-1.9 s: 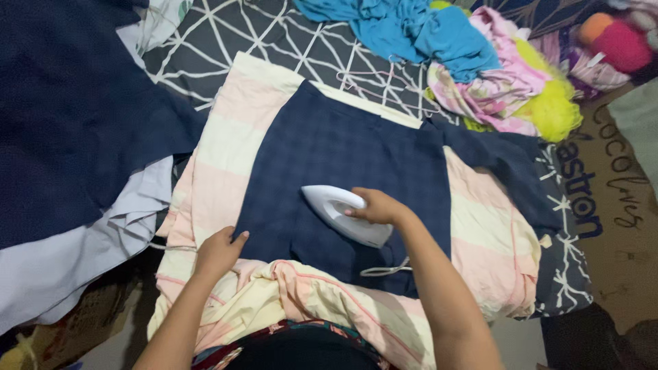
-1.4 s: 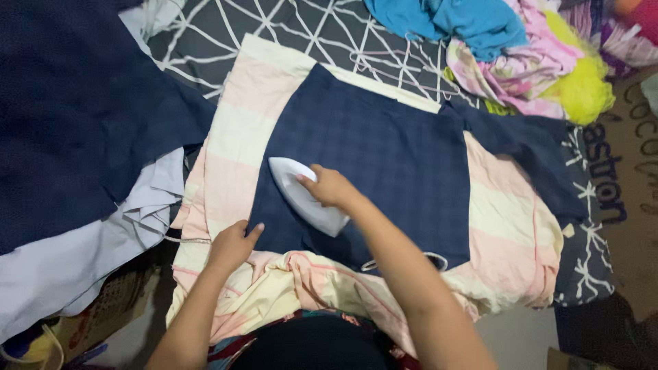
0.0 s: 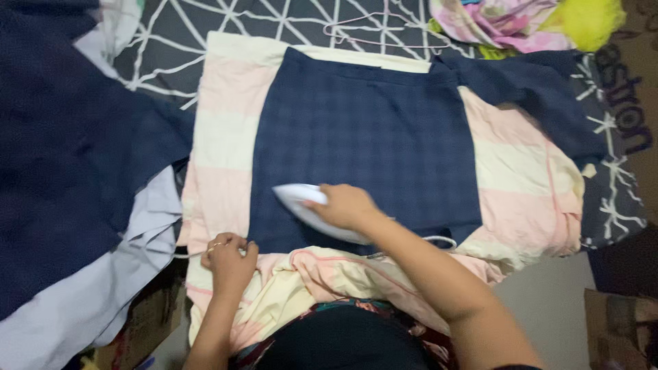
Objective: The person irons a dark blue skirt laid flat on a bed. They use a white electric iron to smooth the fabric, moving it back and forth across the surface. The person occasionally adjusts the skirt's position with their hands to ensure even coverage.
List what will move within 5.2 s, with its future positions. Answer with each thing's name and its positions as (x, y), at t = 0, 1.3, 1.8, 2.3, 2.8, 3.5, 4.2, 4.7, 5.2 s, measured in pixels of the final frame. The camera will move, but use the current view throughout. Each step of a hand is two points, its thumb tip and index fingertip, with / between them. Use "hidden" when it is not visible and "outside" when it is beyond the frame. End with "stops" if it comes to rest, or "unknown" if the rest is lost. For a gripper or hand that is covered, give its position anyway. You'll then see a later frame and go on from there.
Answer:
white electric iron: (319, 211) (362, 186) (407, 210) (365, 145) (406, 173) (442, 145) (420, 114) (439, 145) (446, 127)
left hand: (252, 244)/(245, 247) (312, 188)/(296, 164) (328, 175)/(312, 150) (333, 168)/(321, 144) (335, 167)/(321, 144) (383, 114)/(386, 94) (366, 100)/(367, 78) (365, 99)/(364, 81) (376, 136)/(373, 116)
right hand: (304, 204)/(320, 194) (362, 170)/(370, 172) (410, 189)/(417, 197) (368, 127)/(377, 129) (407, 157)/(417, 157) (446, 127)/(457, 130) (420, 100)/(428, 101) (442, 127)/(454, 130) (451, 112)/(464, 118)

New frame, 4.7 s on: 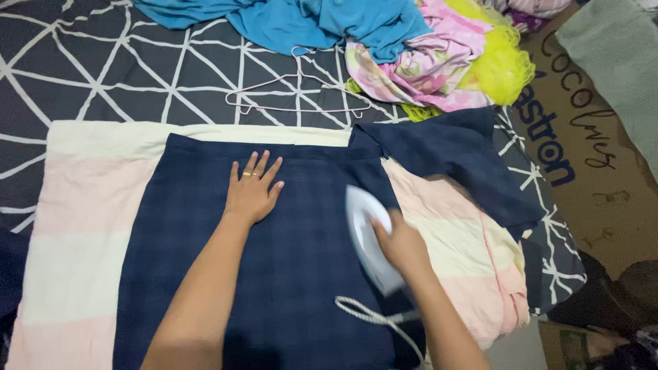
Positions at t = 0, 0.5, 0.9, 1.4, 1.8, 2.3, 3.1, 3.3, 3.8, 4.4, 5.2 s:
white electric iron: (372, 237) (379, 212) (371, 324) (371, 338) (278, 366) outside outside outside (366, 334) (398, 306) (431, 349)
left hand: (281, 182)/(279, 158) (297, 231)/(293, 203) (252, 264)/(252, 238) (143, 353)/(120, 337) outside outside outside outside (260, 353)/(241, 313) (256, 354)/(240, 315) (240, 353)/(233, 320)
right hand: (373, 219)/(389, 216) (383, 197)/(398, 198) (375, 339)/(373, 312) (367, 346)/(371, 312) outside/(281, 333) outside/(291, 354) outside/(267, 362) outside/(202, 369) (370, 316)/(386, 318) (397, 297)/(408, 286) (431, 357)/(438, 334)

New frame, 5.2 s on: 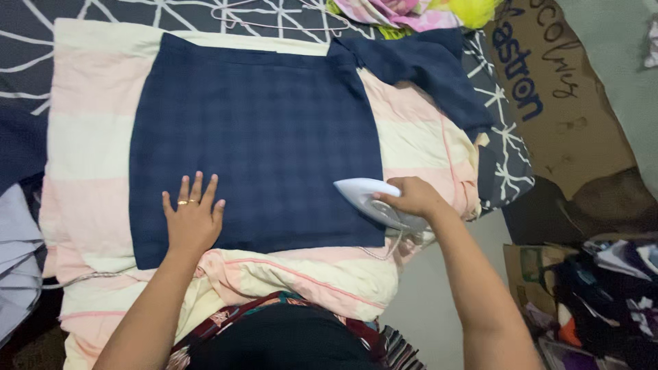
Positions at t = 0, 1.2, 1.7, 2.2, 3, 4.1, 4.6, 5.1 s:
white electric iron: (378, 202) (336, 219) (421, 184) (420, 176) (427, 164) (427, 164) (416, 178) (435, 200)
dark blue plaid skirt: (255, 149) (255, 149) (255, 149) (255, 149) (263, 148) (254, 119) stops
left hand: (221, 203)/(214, 178) (222, 205)/(214, 179) (224, 205)/(216, 179) (222, 201)/(215, 175) (172, 53)/(155, 58) unknown
right hand: (375, 200)/(385, 193) (339, 232)/(348, 216) (434, 177)/(437, 176) (392, 193)/(401, 176) (335, 66)/(359, 40) (331, 54)/(347, 25) (396, 189)/(403, 177) (434, 185)/(446, 192)

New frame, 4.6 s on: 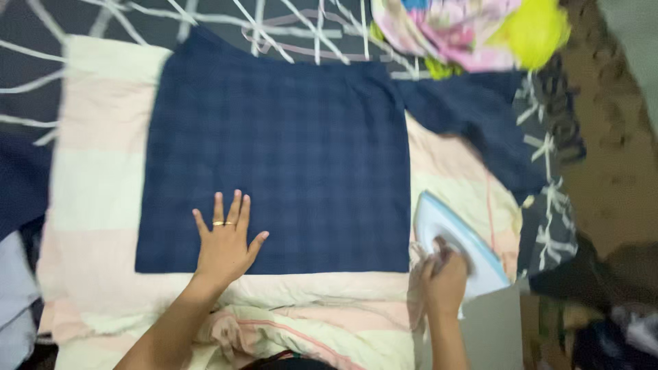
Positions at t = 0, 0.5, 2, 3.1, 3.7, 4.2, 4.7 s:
white electric iron: (455, 247) (474, 275) (385, 256) (252, 214) (235, 207) (201, 211) (184, 221)
left hand: (265, 231)/(245, 195) (250, 252)/(238, 220) (229, 256)/(219, 258) (220, 260)/(213, 263) (162, 222)/(149, 225) (155, 229)/(151, 244) (154, 232)/(153, 240)
right hand: (433, 258)/(441, 246) (479, 266)/(487, 269) (370, 248)/(387, 237) (247, 196)/(254, 186) (229, 187)/(237, 177) (188, 189)/(201, 178) (164, 195)/(179, 185)

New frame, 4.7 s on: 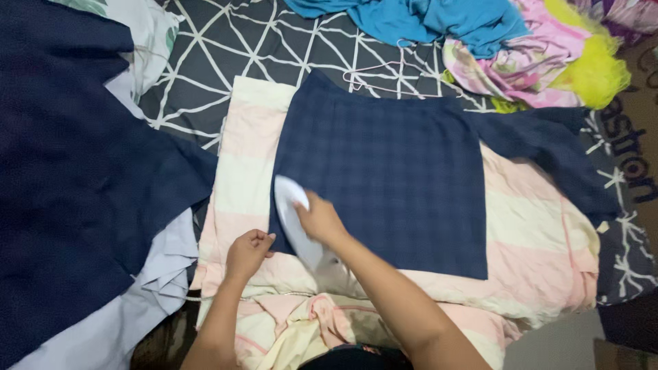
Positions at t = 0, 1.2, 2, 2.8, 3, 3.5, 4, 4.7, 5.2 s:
white electric iron: (305, 225) (356, 221) (479, 235) (460, 254) (408, 254) (392, 252) (372, 260) (334, 249) (403, 244)
left hand: (273, 237)/(269, 245) (269, 239)/(270, 242) (368, 242)/(375, 208) (326, 249)/(331, 247) (323, 257)/(321, 250) (314, 256)/(306, 248) (282, 239)/(271, 241) (276, 245)/(272, 242) (275, 244)/(272, 242)
right hand: (295, 203)/(301, 198) (355, 195)/(351, 204) (493, 213)/(478, 218) (455, 245)/(450, 228) (402, 250)/(396, 230) (385, 254)/(379, 231) (364, 256)/(357, 236) (321, 240)/(325, 224) (393, 242)/(391, 225)

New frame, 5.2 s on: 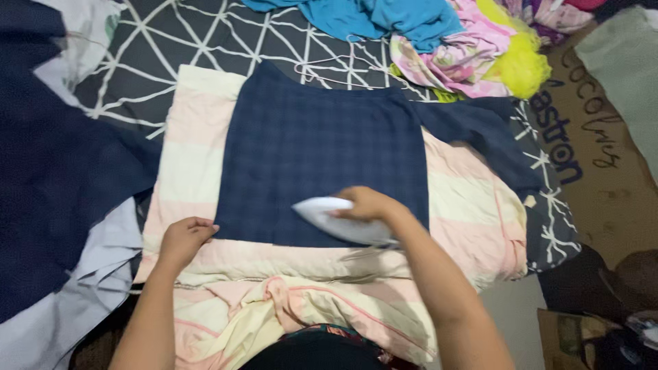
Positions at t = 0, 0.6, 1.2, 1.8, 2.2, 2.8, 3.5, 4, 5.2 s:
white electric iron: (341, 219) (299, 228) (406, 234) (426, 232) (418, 195) (401, 230) (344, 235) (342, 250) (273, 226)
left hand: (217, 230)/(214, 228) (219, 227)/(210, 219) (315, 223)/(305, 196) (316, 223)/(305, 196) (317, 223)/(306, 196) (315, 222)/(305, 196) (234, 234)/(225, 222) (223, 226)/(215, 230) (216, 232)/(207, 242)
right hand: (331, 217)/(331, 203) (293, 227)/(293, 210) (402, 224)/(402, 213) (423, 211)/(431, 206) (421, 177)/(432, 176) (400, 228)/(396, 214) (340, 236)/(338, 218) (336, 250)/(333, 230) (263, 215)/(273, 199)

